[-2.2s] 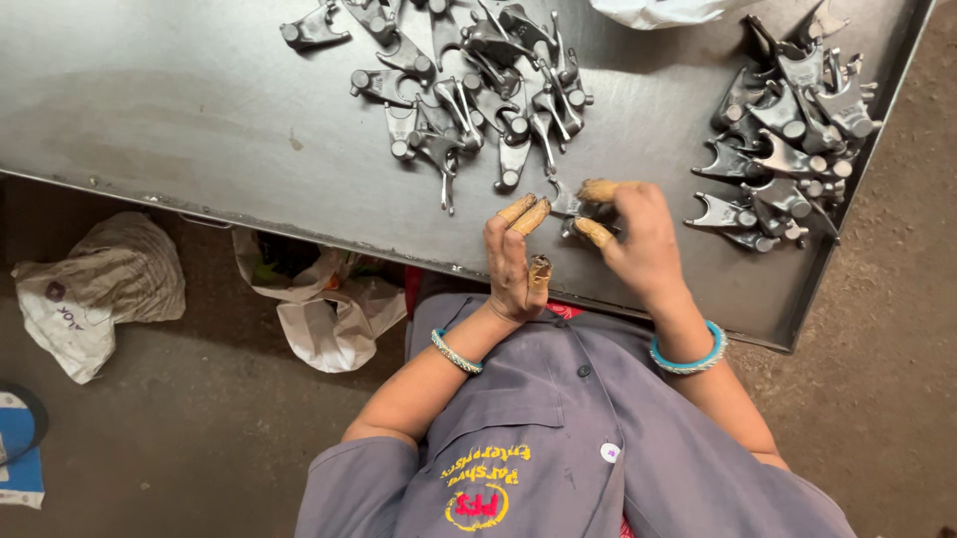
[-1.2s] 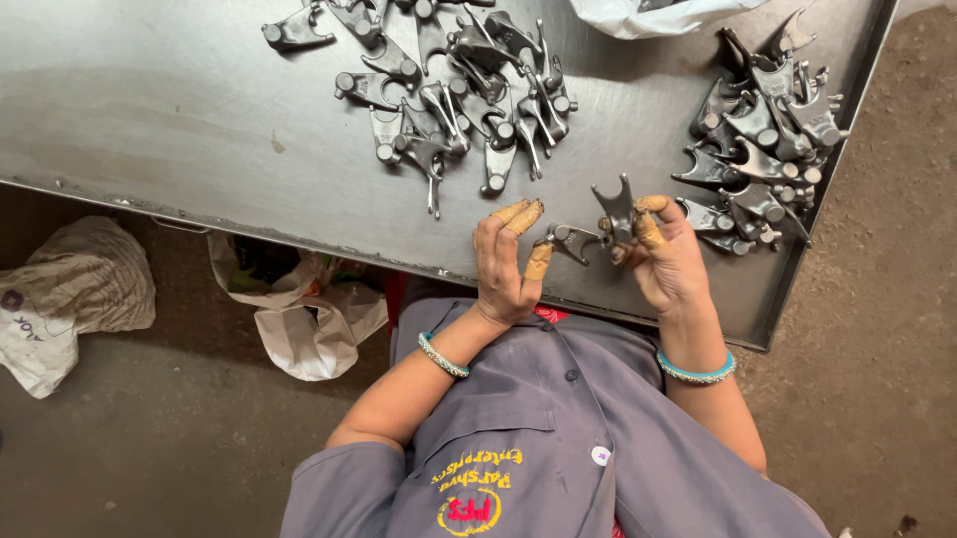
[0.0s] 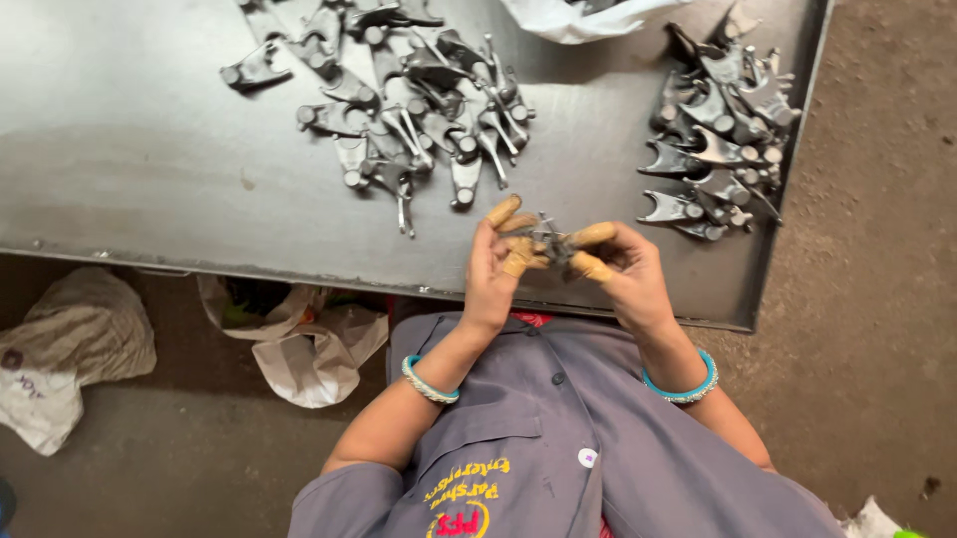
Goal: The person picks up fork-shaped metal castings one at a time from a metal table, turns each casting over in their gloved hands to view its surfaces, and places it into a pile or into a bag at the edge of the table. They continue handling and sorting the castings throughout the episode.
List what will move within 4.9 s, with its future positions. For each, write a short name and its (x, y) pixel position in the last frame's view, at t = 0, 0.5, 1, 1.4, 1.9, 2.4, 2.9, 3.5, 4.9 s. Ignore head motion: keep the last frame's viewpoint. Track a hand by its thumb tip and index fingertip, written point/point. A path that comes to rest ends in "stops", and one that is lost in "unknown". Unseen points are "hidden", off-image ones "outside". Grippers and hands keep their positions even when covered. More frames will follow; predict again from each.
fork-shaped metal casting: (550, 242) (551, 278) (571, 285) (560, 285) (560, 277) (551, 272) (553, 272) (554, 276) (547, 289)
fork-shaped metal casting: (670, 209) (670, 209) (670, 209) (670, 209) (650, 233) (569, 289) (580, 286) hidden hidden
fork-shaped metal casting: hidden hidden hidden (666, 207) (666, 207) (652, 206) (637, 246) (556, 285) hidden
left hand: (525, 242)/(522, 211) (545, 250)/(570, 254) (567, 267)/(596, 269) (561, 260)/(594, 266) (554, 253)/(589, 261) (537, 240)/(585, 265) (544, 245)/(590, 262) (536, 237)/(589, 263) (538, 238)/(589, 267)
right hand: (579, 252)/(578, 240) (756, 127)/(795, 90) (729, 182)/(765, 187) (704, 230)/(739, 216) (618, 253)/(638, 243) (654, 232)/(663, 209) (629, 262)/(647, 244) (668, 231)/(712, 208) (637, 250)/(699, 224)

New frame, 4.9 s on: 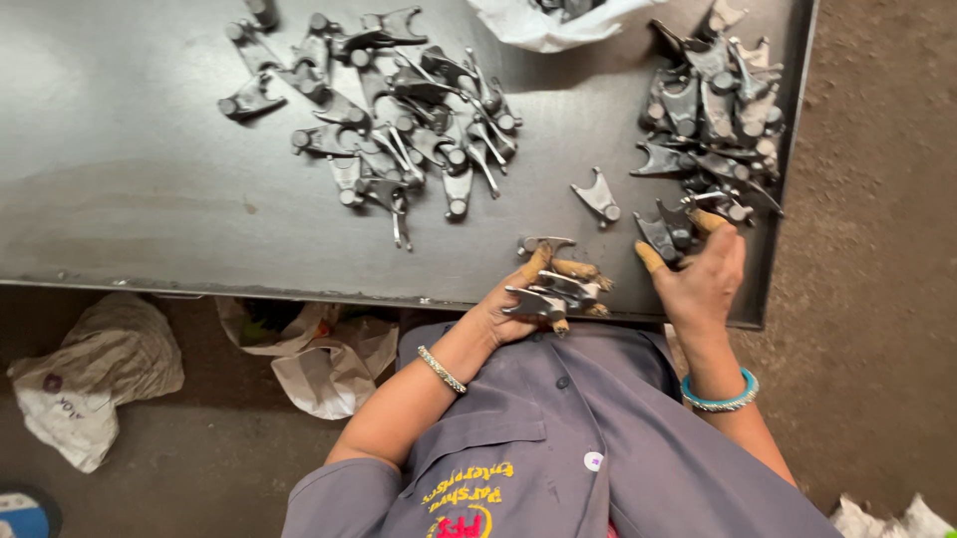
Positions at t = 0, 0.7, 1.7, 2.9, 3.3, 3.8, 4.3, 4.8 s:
fork-shaped metal casting: (550, 293) (570, 288) (179, 367) hidden hidden hidden hidden hidden
fork-shaped metal casting: (598, 197) (598, 197) (598, 197) (598, 197) (596, 206) (582, 279) (593, 281) (592, 281)
fork-shaped metal casting: (661, 235) (611, 251) hidden hidden hidden hidden hidden hidden
fork-shaped metal casting: hidden hidden hidden hidden hidden hidden (676, 156) (622, 275)
left hand: (539, 243)/(592, 269) (559, 243)/(603, 238) (139, 380)/(175, 328) (673, 373)/(687, 344) (564, 247)/(557, 210) (555, 229)/(617, 277) (579, 242)/(636, 282) (576, 237)/(636, 258)
right hand: (639, 249)/(699, 219) (609, 277)/(636, 258) (224, 378)/(179, 382) (610, 235)/(623, 198) (600, 230)/(615, 217) (732, 129)/(772, 87) (683, 156)/(711, 140) (657, 269)/(668, 250)

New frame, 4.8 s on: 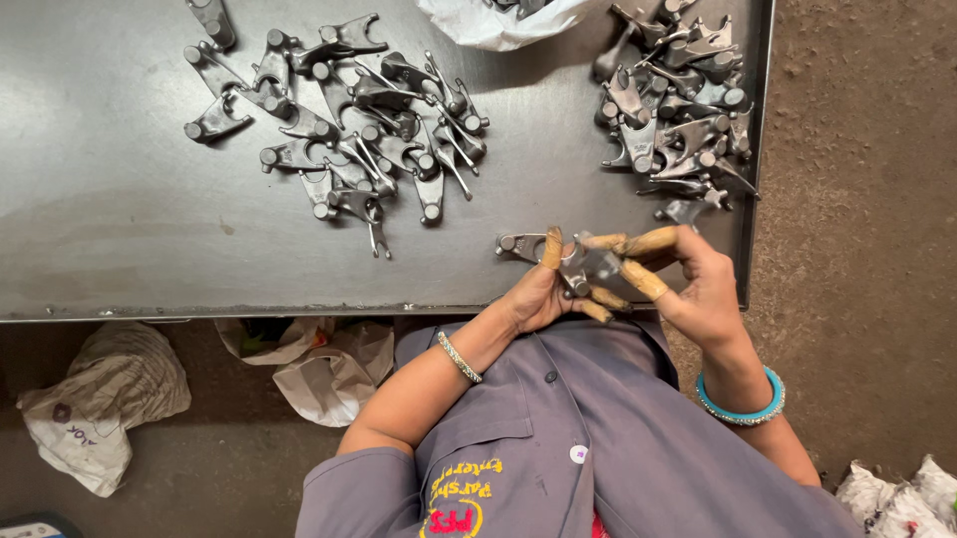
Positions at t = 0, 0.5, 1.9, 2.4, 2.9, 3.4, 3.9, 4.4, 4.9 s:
fork-shaped metal casting: (601, 266) (583, 277) hidden hidden hidden hidden hidden hidden hidden
fork-shaped metal casting: hidden hidden (573, 160) (629, 202) (581, 258) hidden hidden hidden hidden
fork-shaped metal casting: hidden hidden hidden hidden (622, 193) (612, 228) (605, 240) stops
fork-shaped metal casting: hidden hidden hidden hidden hidden hidden hidden (612, 195) (607, 258)
left hand: (554, 231)/(617, 247) (559, 242)/(606, 270) (556, 235)/(599, 260) (560, 241)/(611, 251) (551, 252)/(597, 253) (561, 256)/(598, 265) (564, 259)/(600, 266) (563, 259)/(604, 266) (550, 241)/(608, 234)
right hand: (634, 257)/(644, 238) (605, 140)/(627, 106) (559, 189)/(590, 157) (663, 205)/(649, 195) (629, 239)/(649, 213) (614, 248)/(627, 222) (680, 179)/(710, 132) (614, 214)/(641, 182) (623, 267)/(641, 240)

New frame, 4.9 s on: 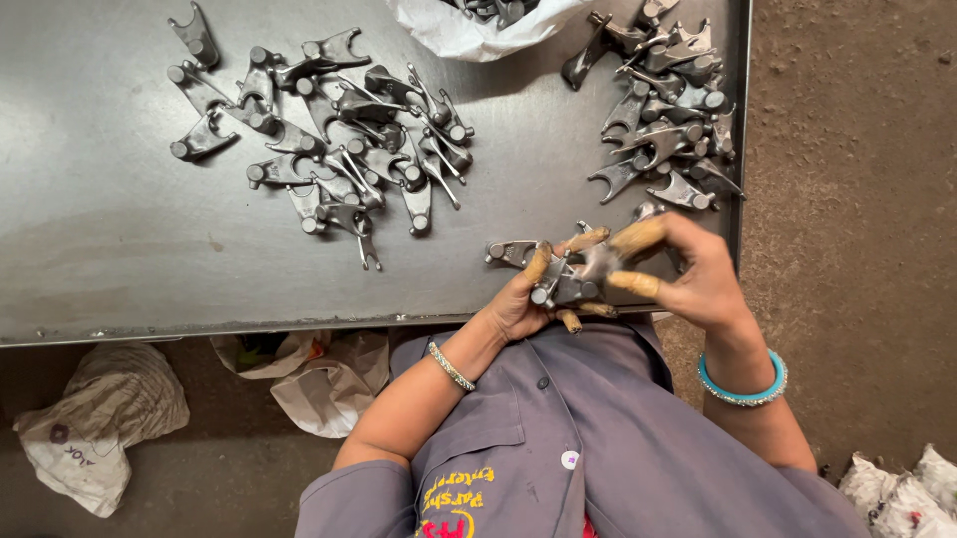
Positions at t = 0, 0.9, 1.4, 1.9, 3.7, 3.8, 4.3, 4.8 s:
left hand: (541, 247)/(600, 238) (535, 248)/(590, 245) (555, 263)/(600, 244) (539, 259)/(582, 248) (164, 362)/(186, 341) (163, 351)/(184, 332) (48, 390)/(30, 379) (483, 197)/(489, 176)
right hand: (615, 272)/(632, 243) (598, 294)/(585, 263) (678, 158)/(673, 128) (593, 302)/(577, 267) (647, 176)/(649, 151) (646, 165)/(654, 137) (620, 196)/(631, 151) (617, 183)/(652, 142)

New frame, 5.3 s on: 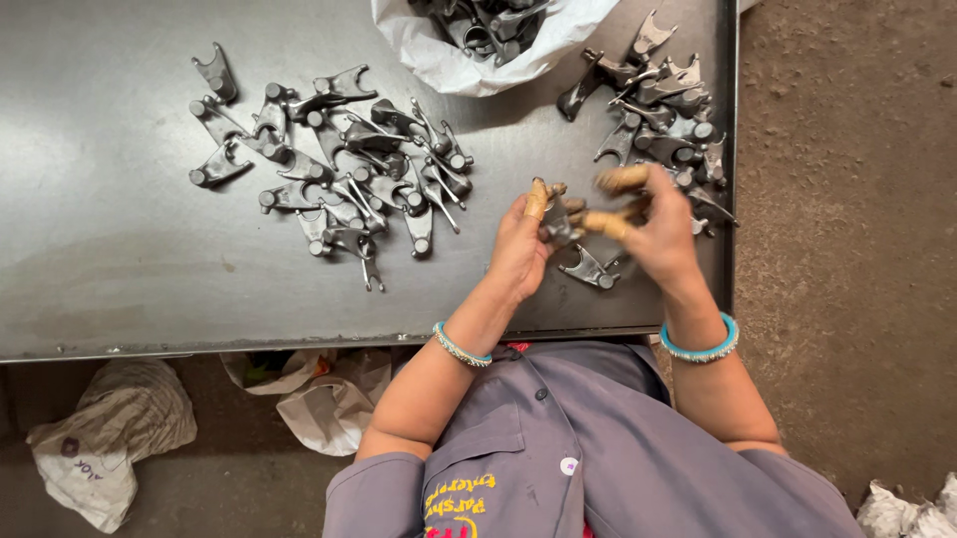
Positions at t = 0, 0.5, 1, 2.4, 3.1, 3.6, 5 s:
fork-shaped metal casting: (558, 221) (528, 218) (523, 216) (529, 209) (522, 212) (537, 214) (515, 218)
fork-shaped metal casting: hidden hidden hidden (590, 148) (527, 207) hidden hidden
fork-shaped metal casting: hidden hidden hidden hidden (591, 127) (569, 195) hidden
left hand: (538, 189)/(561, 189) (500, 172)/(540, 170) (520, 175)/(524, 164) (507, 171)/(532, 159) (482, 167)/(530, 152) (496, 167)/(544, 153) (466, 183)/(519, 169)
right hand: (594, 215)/(617, 179) (597, 160)/(624, 132) (570, 185)/(596, 152) (584, 173)/(606, 138) (580, 153)/(608, 134) (589, 186)/(592, 164) (581, 164)/(596, 140)

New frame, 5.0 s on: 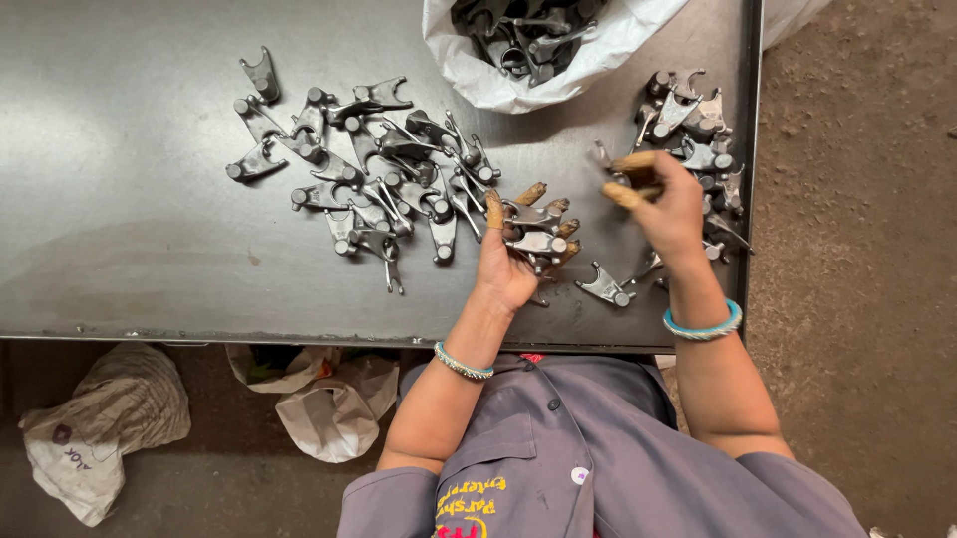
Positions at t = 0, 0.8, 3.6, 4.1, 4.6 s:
left hand: (489, 198)/(541, 188) (521, 207)/(561, 198) (134, 375)/(129, 379) (128, 297)/(91, 289) (530, 258)/(524, 224)
right hand: (603, 186)/(619, 164) (547, 268)/(562, 249) unknown

